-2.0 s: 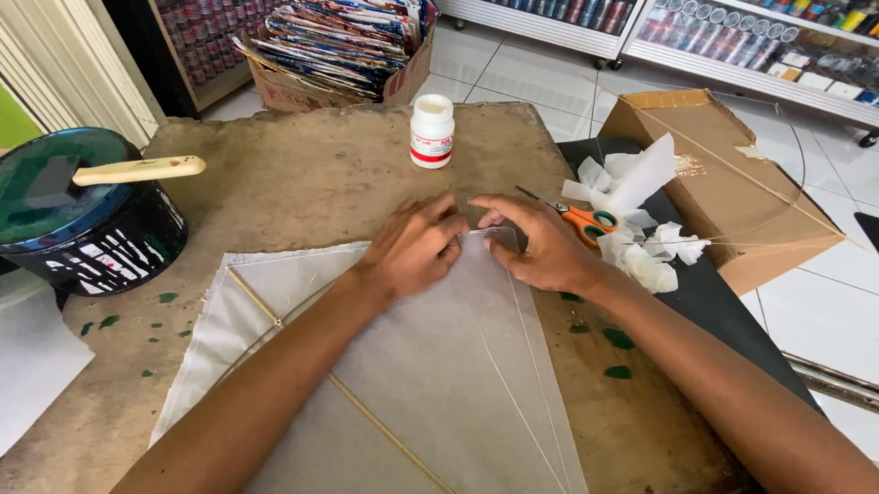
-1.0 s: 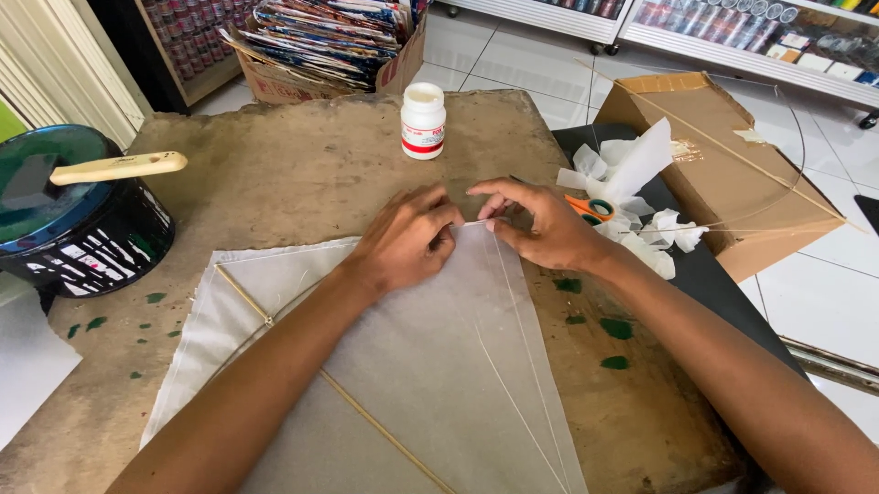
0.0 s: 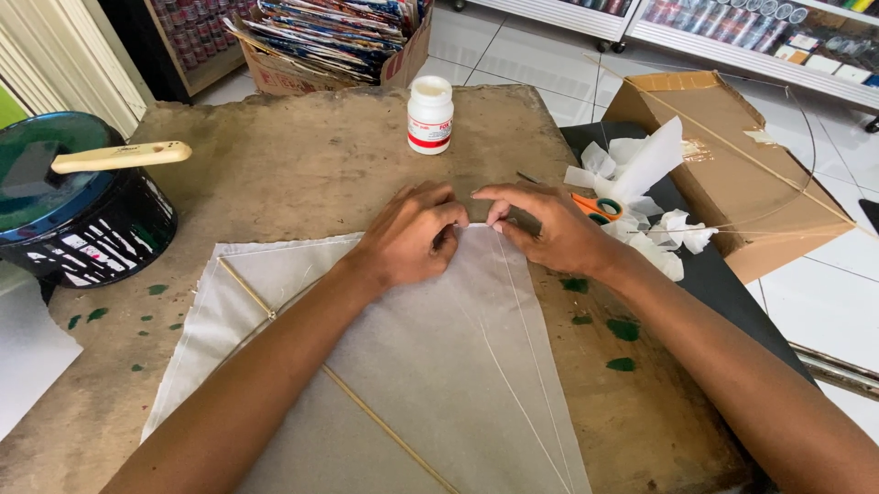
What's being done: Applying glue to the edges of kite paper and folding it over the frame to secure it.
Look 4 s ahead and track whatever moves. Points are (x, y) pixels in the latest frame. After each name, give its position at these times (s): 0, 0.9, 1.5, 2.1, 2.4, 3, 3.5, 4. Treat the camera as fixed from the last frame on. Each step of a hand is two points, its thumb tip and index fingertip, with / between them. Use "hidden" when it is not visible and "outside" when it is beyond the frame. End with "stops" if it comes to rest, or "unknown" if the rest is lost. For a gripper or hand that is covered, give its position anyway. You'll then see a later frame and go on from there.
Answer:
right hand: (502, 226)/(473, 195) (503, 229)/(471, 194) (519, 230)/(476, 186) (519, 234)/(478, 190) stops

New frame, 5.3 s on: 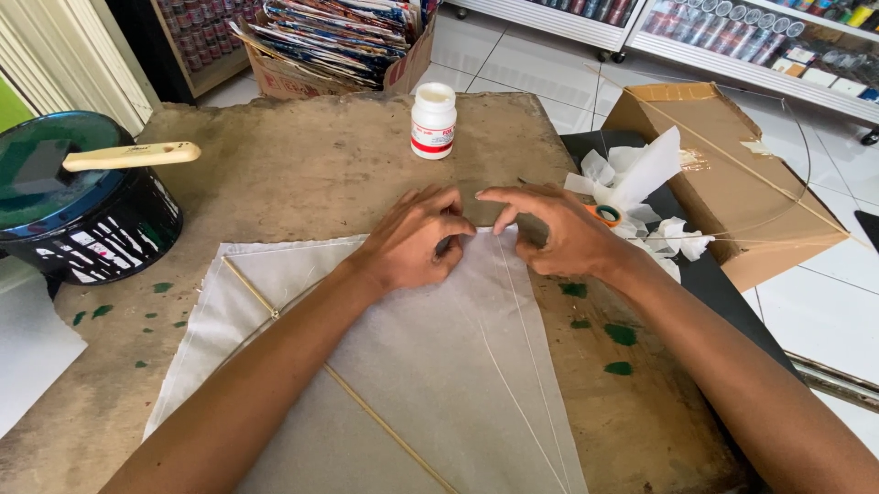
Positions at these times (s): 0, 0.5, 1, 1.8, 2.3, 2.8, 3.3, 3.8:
left hand: (456, 241)/(470, 239) (447, 246)/(463, 222) (397, 187)/(394, 171) (380, 223)/(395, 214) (398, 237)/(398, 233) (397, 238)/(397, 233) (397, 240)/(399, 237) (399, 241)/(403, 244)
right hand: (523, 243)/(477, 193) (500, 235)/(481, 178) (442, 244)/(429, 176) (436, 243)/(422, 175) (443, 237)/(426, 178) (444, 234)/(429, 183) (445, 239)/(428, 188) (449, 238)/(427, 192)

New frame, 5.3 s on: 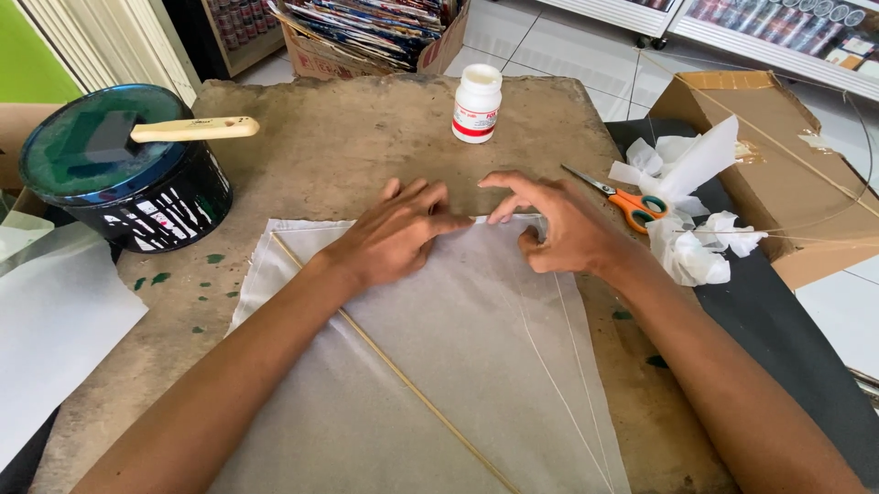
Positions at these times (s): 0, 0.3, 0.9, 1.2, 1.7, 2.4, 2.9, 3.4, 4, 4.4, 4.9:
left hand: (437, 223)/(469, 228) (436, 225)/(468, 232) (438, 223)/(461, 224) (438, 224)/(449, 215) (415, 231)/(419, 211) (390, 232)/(396, 218) (384, 230)/(386, 220) (392, 231)/(386, 227) (384, 231)/(384, 241) (383, 231)/(383, 241) (380, 238)/(380, 247)
right hand: (528, 240)/(479, 183) (527, 235)/(482, 184) (519, 241)/(471, 186) (510, 240)/(466, 185) (484, 237)/(467, 177) (437, 229)/(425, 164) (442, 229)/(424, 178) (438, 228)/(420, 188) (437, 230)/(416, 189) (438, 232)/(414, 189) (447, 240)/(415, 191)

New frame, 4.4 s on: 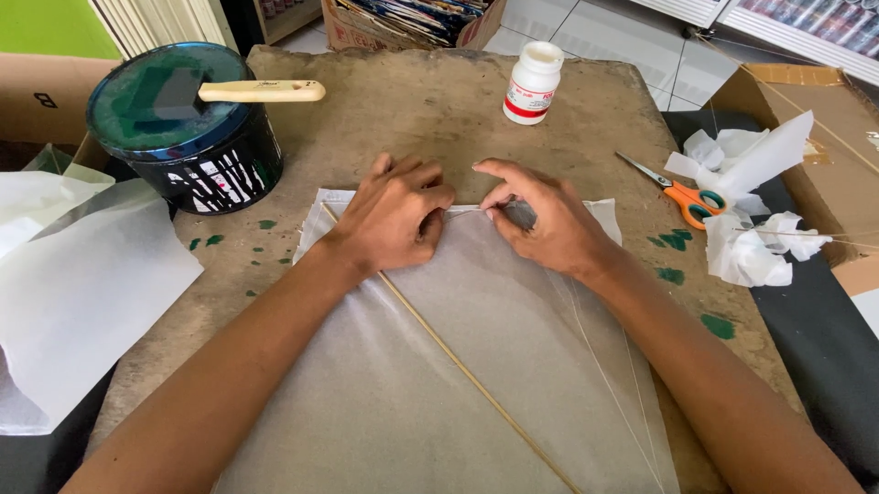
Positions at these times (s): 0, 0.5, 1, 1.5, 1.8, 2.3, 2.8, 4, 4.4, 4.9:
left hand: (435, 210)/(434, 220) (432, 217)/(431, 226) (431, 222)/(428, 228) (429, 223)/(428, 229) (427, 223)/(426, 228) (419, 221)/(434, 197) (361, 218)/(377, 199) (340, 205)/(342, 206) (338, 207)/(338, 211) (338, 208)/(338, 213)
right hand: (493, 214)/(474, 168) (502, 223)/(474, 170) (533, 214)/(493, 166) (531, 219)/(486, 173) (517, 229)/(472, 178) (458, 231)/(444, 170) (439, 226)/(425, 166) (412, 218)/(391, 177) (413, 218)/(390, 178) (411, 218)/(388, 185)

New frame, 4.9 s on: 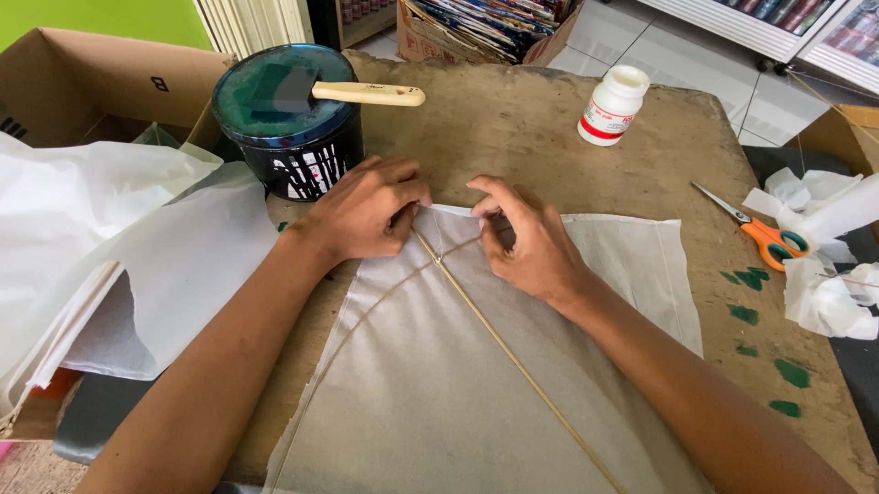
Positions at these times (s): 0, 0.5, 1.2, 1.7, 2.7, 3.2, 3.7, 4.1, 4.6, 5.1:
left hand: (416, 207)/(416, 212) (416, 208)/(414, 213) (413, 214)/(416, 217) (413, 215)/(413, 219) (412, 220)/(400, 203) (410, 220)/(400, 199) (409, 221)/(397, 200) (414, 228)/(396, 216) (406, 224)/(394, 219) (428, 228)/(412, 216)
right hand: (485, 224)/(468, 190) (488, 225)/(468, 190) (493, 228)/(464, 188) (492, 233)/(448, 182) (494, 234)/(451, 186) (494, 233)/(450, 185) (494, 233)/(452, 184) (493, 233)/(452, 185) (498, 236)/(455, 182) (496, 237)/(456, 177)

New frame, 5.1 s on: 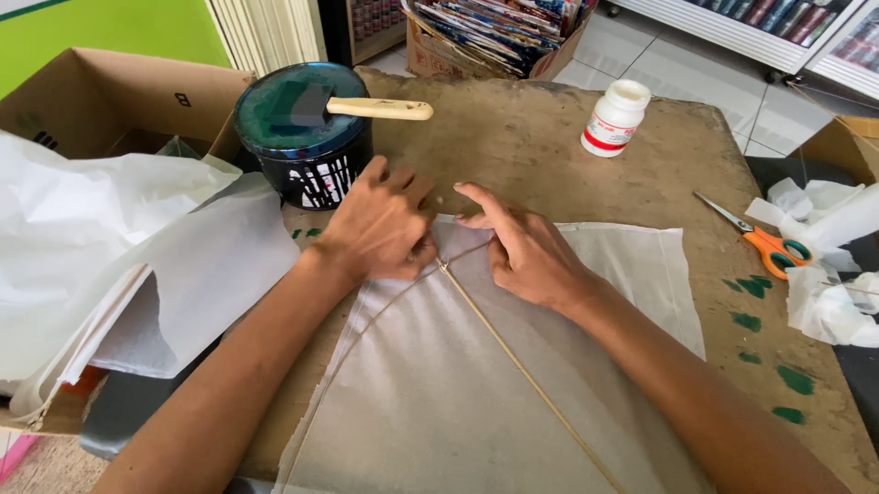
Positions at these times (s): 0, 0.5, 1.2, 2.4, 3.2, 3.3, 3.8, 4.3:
white paper kite with bamboo frame: (512, 360) (511, 358) (513, 359) (549, 364) (550, 363) (551, 363) (549, 364) (560, 367)
left hand: (433, 234)/(417, 223) (435, 237)/(420, 230) (439, 241)/(462, 233) (407, 207)/(448, 190) (426, 231)/(462, 218) (424, 231)/(456, 209) (426, 231)/(454, 216) (501, 270)/(506, 225)
right hand: (498, 243)/(460, 186) (529, 224)/(491, 156) (603, 250)/(560, 182) (579, 242)/(572, 190) (585, 246)/(570, 200) (581, 248)/(567, 200) (576, 252)/(563, 202) (583, 248)/(570, 198)

